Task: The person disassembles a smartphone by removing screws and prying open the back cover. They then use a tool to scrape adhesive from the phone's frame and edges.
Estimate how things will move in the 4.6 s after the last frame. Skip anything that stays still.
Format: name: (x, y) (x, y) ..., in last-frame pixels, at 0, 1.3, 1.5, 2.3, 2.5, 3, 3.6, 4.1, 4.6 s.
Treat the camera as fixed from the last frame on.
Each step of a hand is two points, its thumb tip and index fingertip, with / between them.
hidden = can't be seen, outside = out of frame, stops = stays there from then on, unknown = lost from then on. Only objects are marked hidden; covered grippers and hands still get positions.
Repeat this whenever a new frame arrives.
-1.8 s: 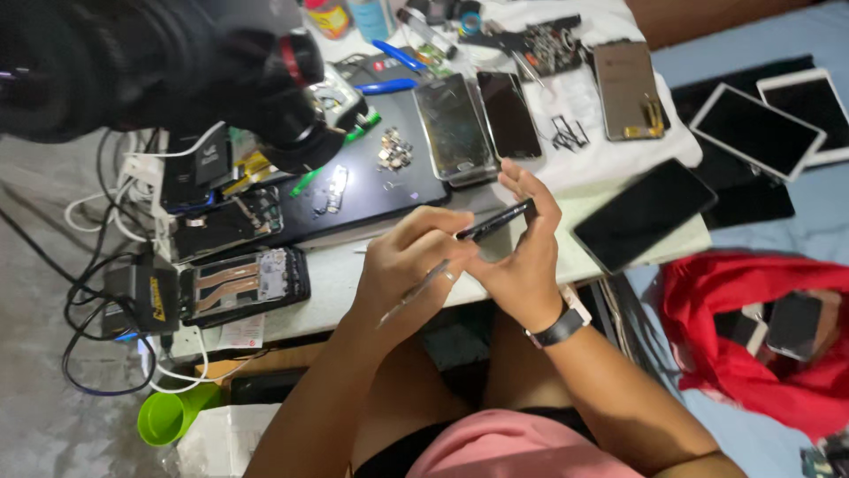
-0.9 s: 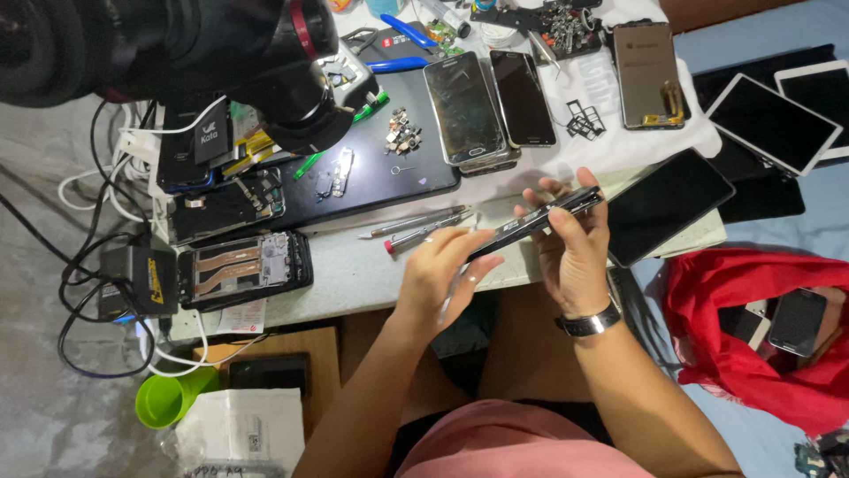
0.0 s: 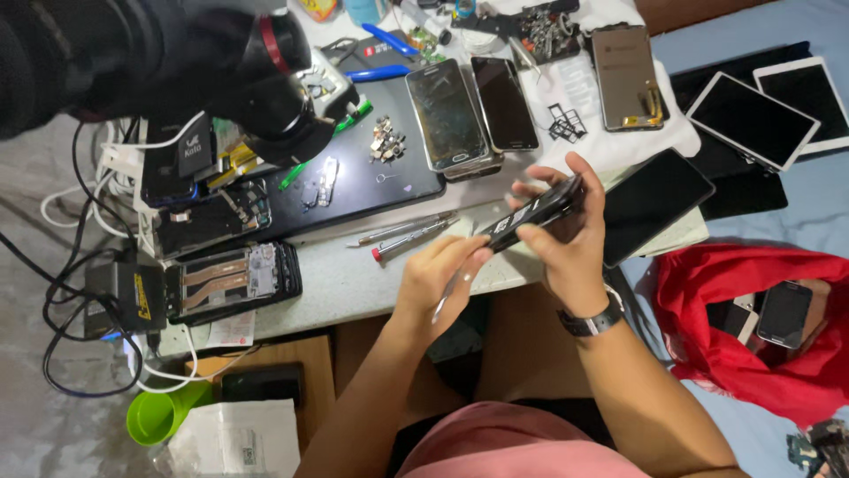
black smartphone with exposed inner frame: (533, 216) (494, 236) (498, 236) (502, 228) (497, 229) (491, 229) (475, 247) (481, 246) (473, 248)
thin metal pry tool: (446, 295) (467, 380) (468, 377) (433, 306) (429, 276) (418, 296) (406, 317) (411, 318) (419, 330)
left hand: (484, 254)/(482, 237) (500, 303)/(503, 291) (504, 302)/(504, 287) (472, 268)/(490, 254) (465, 251)/(473, 250) (471, 254)/(471, 252) (438, 263)/(437, 268) (447, 267)/(440, 260) (447, 262)/(438, 269)
right hand: (519, 227)/(570, 154) (474, 251)/(526, 195) (475, 252)/(526, 197) (454, 268)/(516, 197) (458, 267)/(511, 195) (452, 269)/(502, 188) (442, 290)/(478, 201) (458, 273)/(474, 209) (447, 269)/(469, 207)

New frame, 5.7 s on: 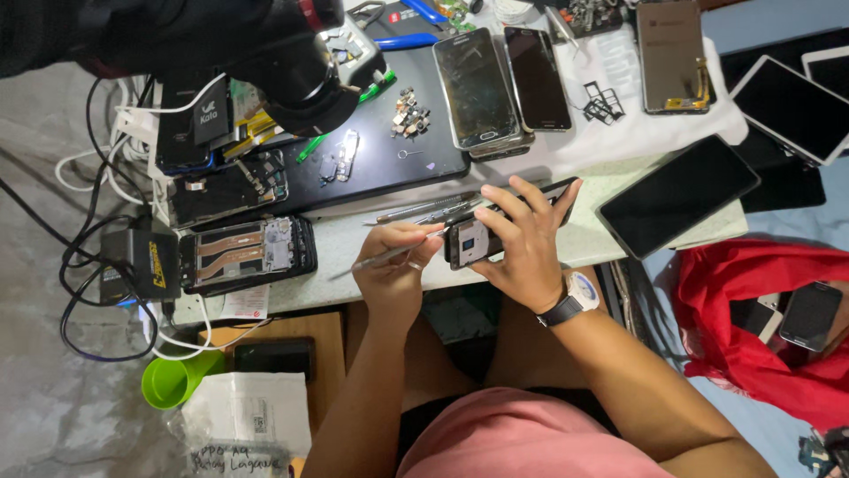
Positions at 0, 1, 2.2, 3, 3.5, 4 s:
black smartphone with exposed inner frame: (504, 226) (510, 214) (520, 211) (525, 209) (544, 196) (548, 199)
thin metal pry tool: (389, 254) (410, 248) (463, 214) (460, 271) (478, 290) (468, 305)
left hand: (438, 244)/(423, 239) (449, 242)/(444, 239) (489, 213)/(489, 208) (497, 244)/(490, 236) (510, 246)/(502, 236) (508, 252)/(505, 242)
right hand: (468, 260)/(481, 213) (488, 242)/(487, 221) (493, 233)/(515, 211) (514, 228)/(566, 181) (494, 243)/(591, 157) (495, 234)/(598, 156)

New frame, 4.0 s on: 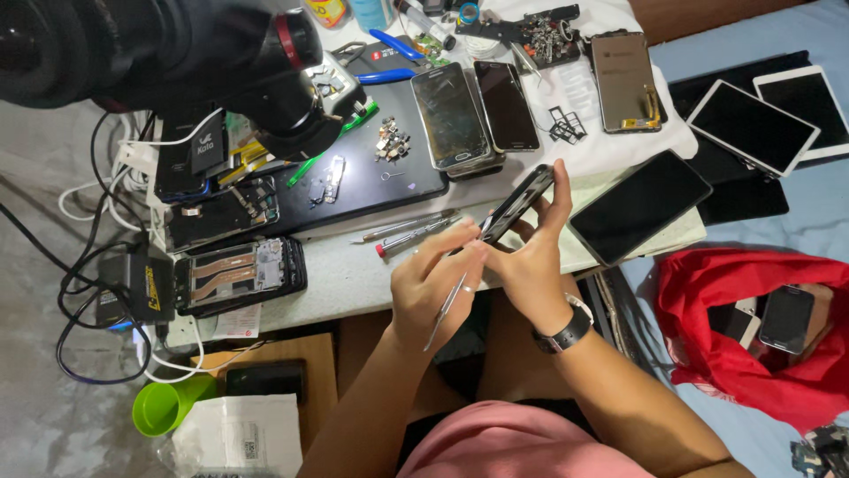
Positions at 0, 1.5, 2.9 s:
thin metal pry tool: (447, 305) (466, 262) (492, 315)
left hand: (482, 255)/(477, 244) (492, 232)/(490, 225) (475, 267)/(471, 250)
right hand: (473, 243)/(560, 166) (470, 236)/(541, 168) (542, 233)/(498, 218)

